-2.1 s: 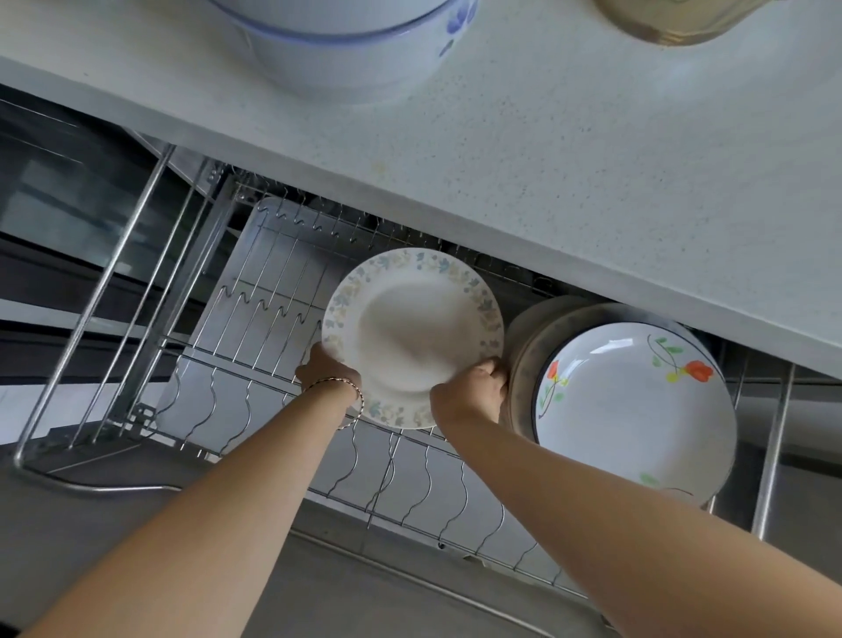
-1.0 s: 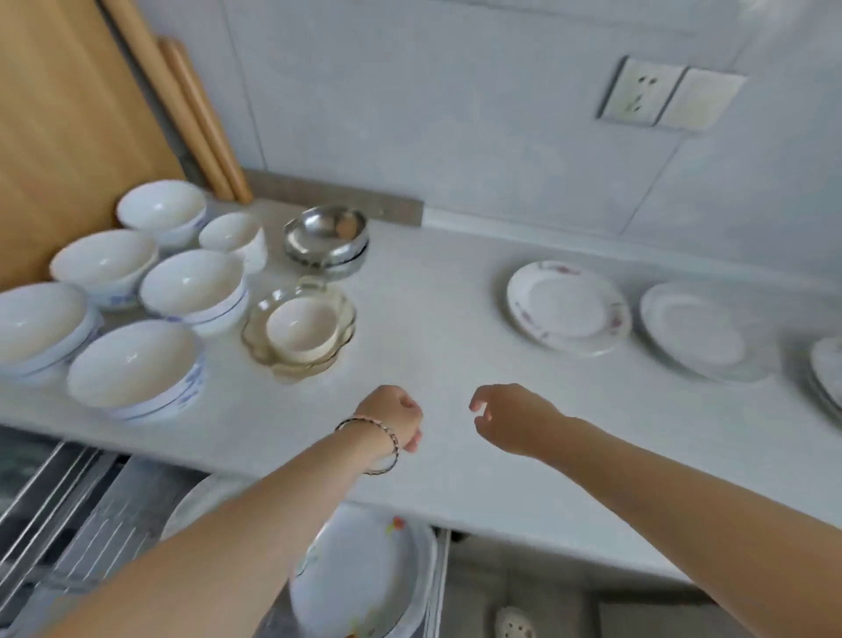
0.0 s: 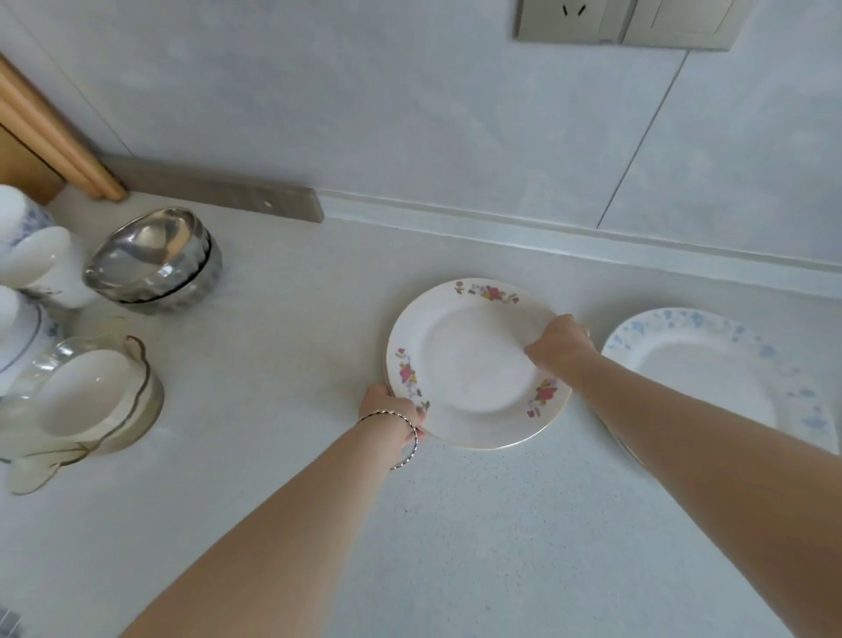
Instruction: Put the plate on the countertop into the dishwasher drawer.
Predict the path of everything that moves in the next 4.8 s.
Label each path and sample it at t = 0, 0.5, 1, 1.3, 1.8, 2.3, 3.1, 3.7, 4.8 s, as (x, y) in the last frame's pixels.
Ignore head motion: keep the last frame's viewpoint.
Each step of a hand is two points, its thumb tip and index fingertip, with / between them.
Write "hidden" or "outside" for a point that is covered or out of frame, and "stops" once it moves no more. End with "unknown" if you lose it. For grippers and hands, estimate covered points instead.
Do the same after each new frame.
white plate with pink flowers: (479, 363) (232, 551) outside outside (58, 621) (93, 590) (75, 601) stops
plate with blue floral rim: (717, 395) (717, 395) (717, 395) (717, 395) (717, 395) (717, 395) (717, 395) (717, 395) (701, 425)
left hand: (422, 419)/(415, 397) outside/(107, 618) outside outside outside outside/(46, 622) outside (199, 609)/(239, 559) (624, 465)/(599, 426)
right hand: (536, 350)/(560, 332) (291, 516)/(351, 477) outside outside (94, 612)/(150, 570) (140, 583)/(171, 555) outside outside (776, 468)/(779, 458)

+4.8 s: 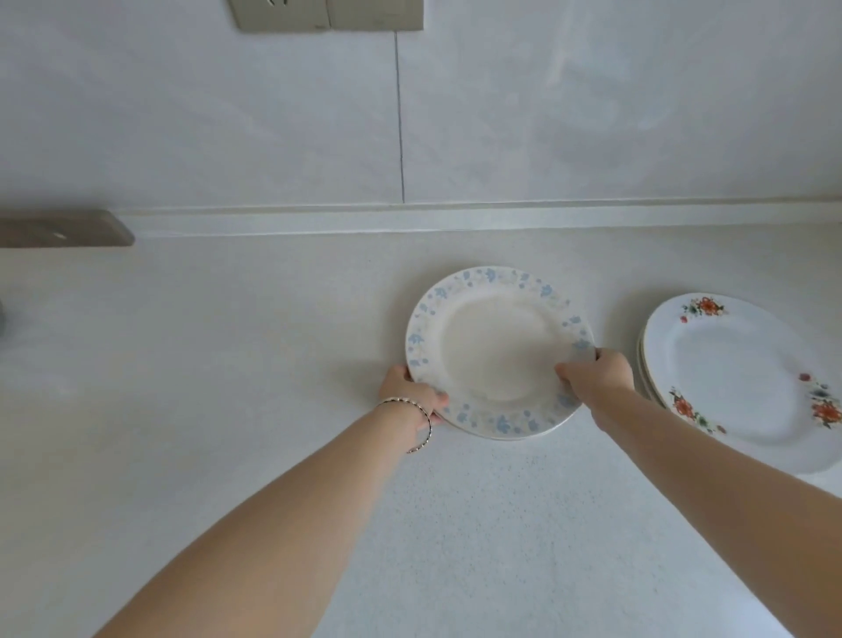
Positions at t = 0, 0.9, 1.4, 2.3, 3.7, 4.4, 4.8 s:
plate with blue floral rim: (500, 351) outside outside outside outside stops
left hand: (448, 403)/(431, 376) outside outside outside outside outside (634, 501)/(650, 508)
right hand: (562, 370)/(568, 362) outside outside outside outside outside outside/(797, 586)

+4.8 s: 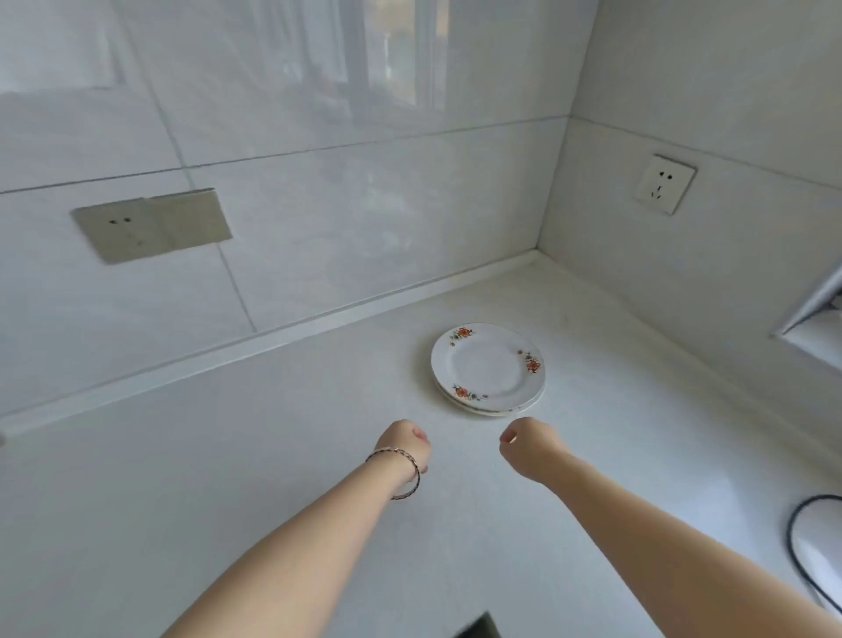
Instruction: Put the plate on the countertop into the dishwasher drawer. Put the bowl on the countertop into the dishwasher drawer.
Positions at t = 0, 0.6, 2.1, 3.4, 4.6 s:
stacked plates with orange flower clusters: (488, 368) (489, 378) outside outside outside
left hand: (415, 438)/(428, 440) (449, 371)/(439, 370) outside outside outside
right hand: (511, 443)/(503, 445) (519, 385)/(534, 401) outside outside outside

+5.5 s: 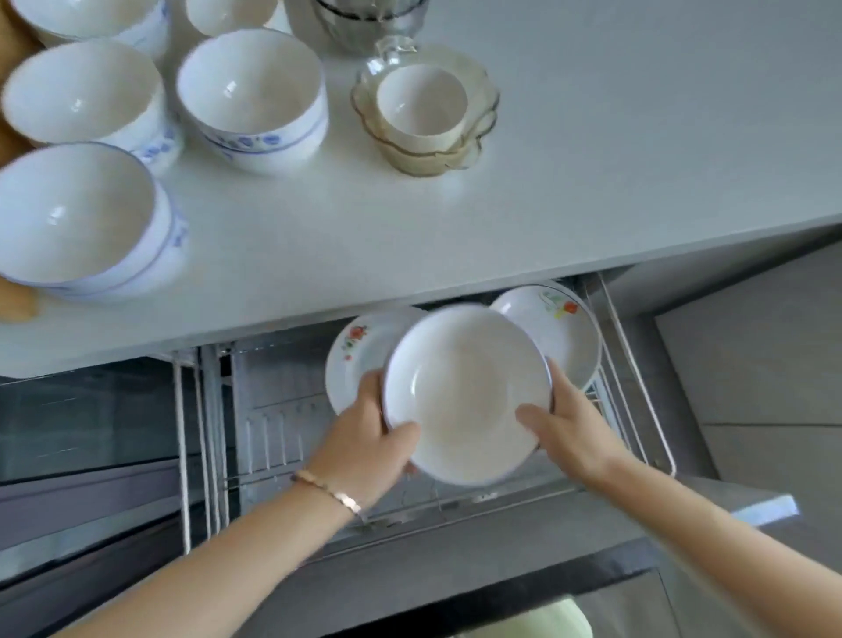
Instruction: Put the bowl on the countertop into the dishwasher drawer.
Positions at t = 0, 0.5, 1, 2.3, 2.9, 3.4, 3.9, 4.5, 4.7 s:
plate stack with tulip pattern: (553, 332) (553, 332) (553, 332) (532, 330) stops
stacked blue-rimmed white bowls: (467, 393) (565, 463) (579, 455) (592, 442) (585, 442) (593, 439) stops
left hand: (411, 419)/(409, 366) (532, 477)/(519, 451) (548, 457)/(529, 449) (531, 412)/(538, 411) (557, 434)/(550, 423) (560, 441)/(547, 432) (569, 457)/(557, 420) (560, 445)/(558, 416) (552, 445)/(534, 422)
right hand: (517, 412)/(504, 347) (605, 453)/(594, 438) (613, 432)/(592, 408) (634, 422)/(617, 401) (621, 434)/(614, 420) (626, 453)/(638, 422) (646, 443)/(636, 426) (642, 451)/(638, 443) (619, 452)/(628, 437)

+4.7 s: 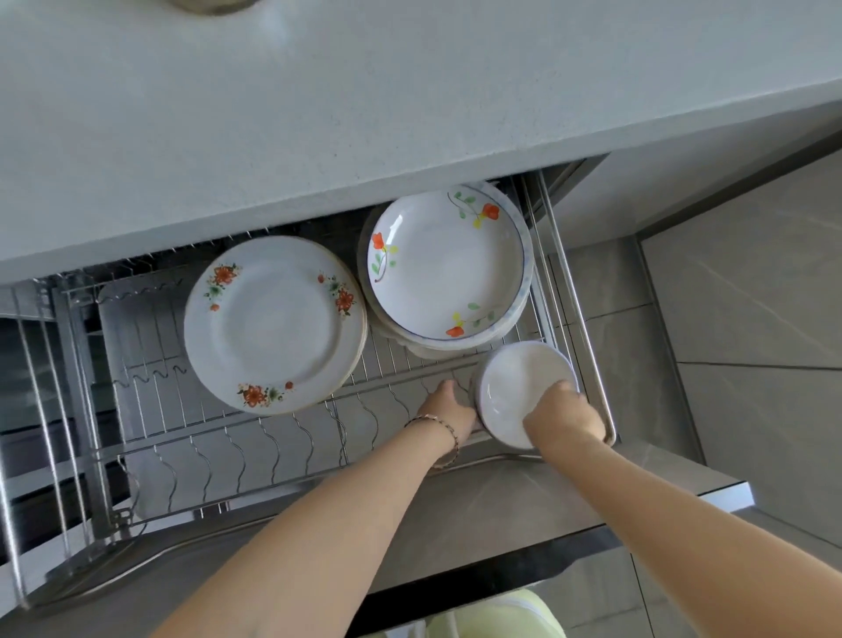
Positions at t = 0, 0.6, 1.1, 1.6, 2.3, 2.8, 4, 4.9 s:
stacked blue-rimmed white bowls: (526, 395) (508, 396) (508, 396) (508, 396) hidden hidden hidden hidden
stacked blue-rimmed white bowls: hidden outside outside (34, 380) (538, 401) stops
left hand: (466, 408)/(455, 378) outside outside (35, 350)/(83, 314) (475, 410)/(471, 402) (487, 416)/(483, 356) outside outside
right hand: (547, 416)/(564, 396) outside outside (247, 342)/(207, 304) (596, 378)/(576, 356) (567, 352)/(551, 337) (4, 261)/(37, 279) (77, 360)/(58, 307)

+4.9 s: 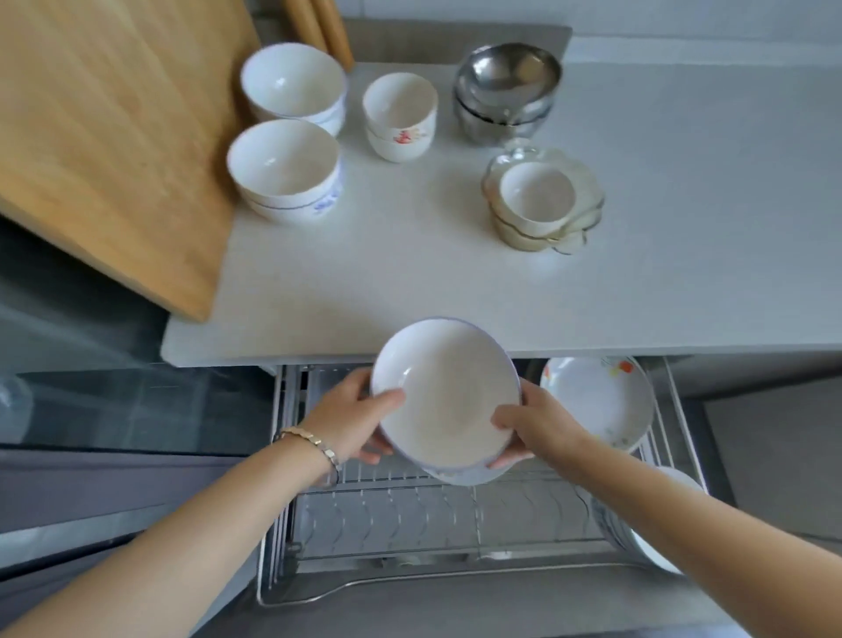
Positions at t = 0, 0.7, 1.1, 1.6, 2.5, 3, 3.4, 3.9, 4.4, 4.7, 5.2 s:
stacked blue-rimmed white bowls: (446, 393) (561, 522) (560, 517) stops
amber glass dish holding small white bowl: (541, 197) (541, 197) (541, 197) (541, 197) (541, 197) (540, 262) (449, 418) (350, 454) (341, 400) (333, 398) (339, 400)
left hand: (403, 387)/(395, 371) (512, 520)/(511, 504) (520, 517)/(514, 504) (511, 513)/(520, 498) (451, 367)/(462, 366) (472, 364)/(439, 337) (424, 469)/(401, 410) (326, 508)/(316, 469) (318, 416)/(321, 414) (340, 431)/(328, 423) (351, 447)/(365, 455)
right hand: (493, 421)/(476, 391) (593, 497)/(573, 479) (592, 499)/(577, 479) (587, 487)/(565, 471) (569, 219)/(561, 246) (569, 313)/(560, 301) (502, 460)/(491, 437) (416, 495)/(411, 478) (422, 480)/(413, 471) (426, 473)/(416, 465) (440, 461)/(430, 458)

